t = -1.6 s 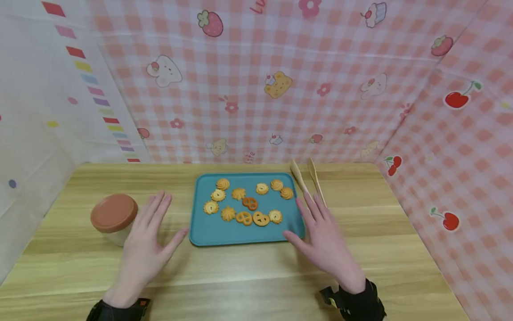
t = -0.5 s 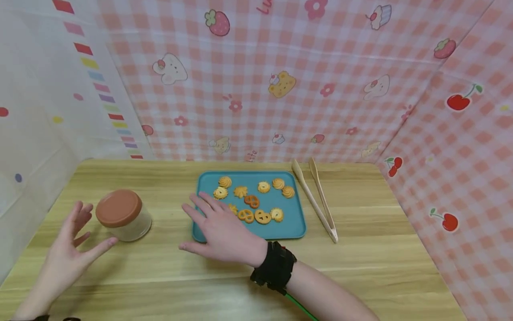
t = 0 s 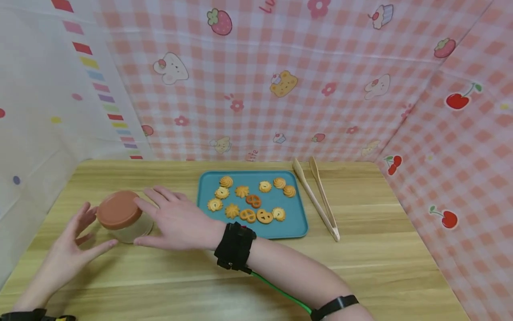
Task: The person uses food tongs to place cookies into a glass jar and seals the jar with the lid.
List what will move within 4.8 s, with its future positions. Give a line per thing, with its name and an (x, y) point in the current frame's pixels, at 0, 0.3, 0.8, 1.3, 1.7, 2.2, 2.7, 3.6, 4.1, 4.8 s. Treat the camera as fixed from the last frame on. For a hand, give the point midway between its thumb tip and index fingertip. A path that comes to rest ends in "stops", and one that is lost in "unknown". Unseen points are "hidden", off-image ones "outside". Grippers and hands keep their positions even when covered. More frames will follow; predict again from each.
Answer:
clear glass jar: (131, 225) (131, 225) (123, 225) (126, 225) (132, 231) (152, 240) (170, 251) (234, 253) (250, 253) (249, 253)
round reddish-brown lid: (119, 210) (120, 209) (119, 210) (121, 210) (129, 218) (149, 231) (167, 245) (231, 248) (248, 248) (248, 248)
left hand: (108, 218) (117, 217) (123, 214) (128, 216) (137, 225) (155, 237) (172, 247) (234, 247) (249, 246) (248, 245)
right hand: (140, 217) (122, 212) (114, 210) (121, 210) (131, 218) (152, 229) (168, 243) (229, 244) (244, 243) (239, 242)

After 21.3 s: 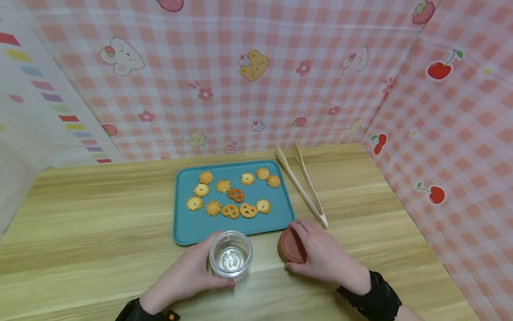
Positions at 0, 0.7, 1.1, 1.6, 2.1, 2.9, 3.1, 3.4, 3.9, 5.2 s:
beige food tongs: (303, 184) (303, 184) (303, 184) (303, 184) (303, 184) (303, 184) (302, 183) (303, 183) (305, 179) (305, 202)
right hand: (284, 240) (287, 243) (286, 243) (290, 234) (292, 208) (295, 184) (296, 185) (299, 191) (310, 188) (311, 206)

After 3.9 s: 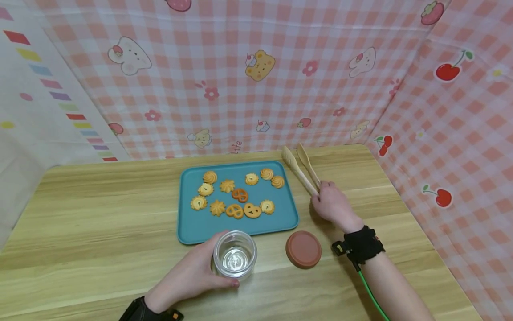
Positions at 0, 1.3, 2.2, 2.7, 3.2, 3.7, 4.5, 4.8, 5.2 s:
beige food tongs: (309, 180) (310, 203) (309, 210) (308, 208) (308, 207) (310, 204) (299, 221) (298, 235) (296, 241)
round pale scalloped cookie: (268, 207) (268, 207) (268, 207) (266, 205) (266, 204) (267, 198) (244, 222) (239, 240) (237, 247)
right hand: (314, 189) (316, 207) (312, 212) (312, 211) (310, 211) (313, 209) (311, 225) (307, 236) (305, 243)

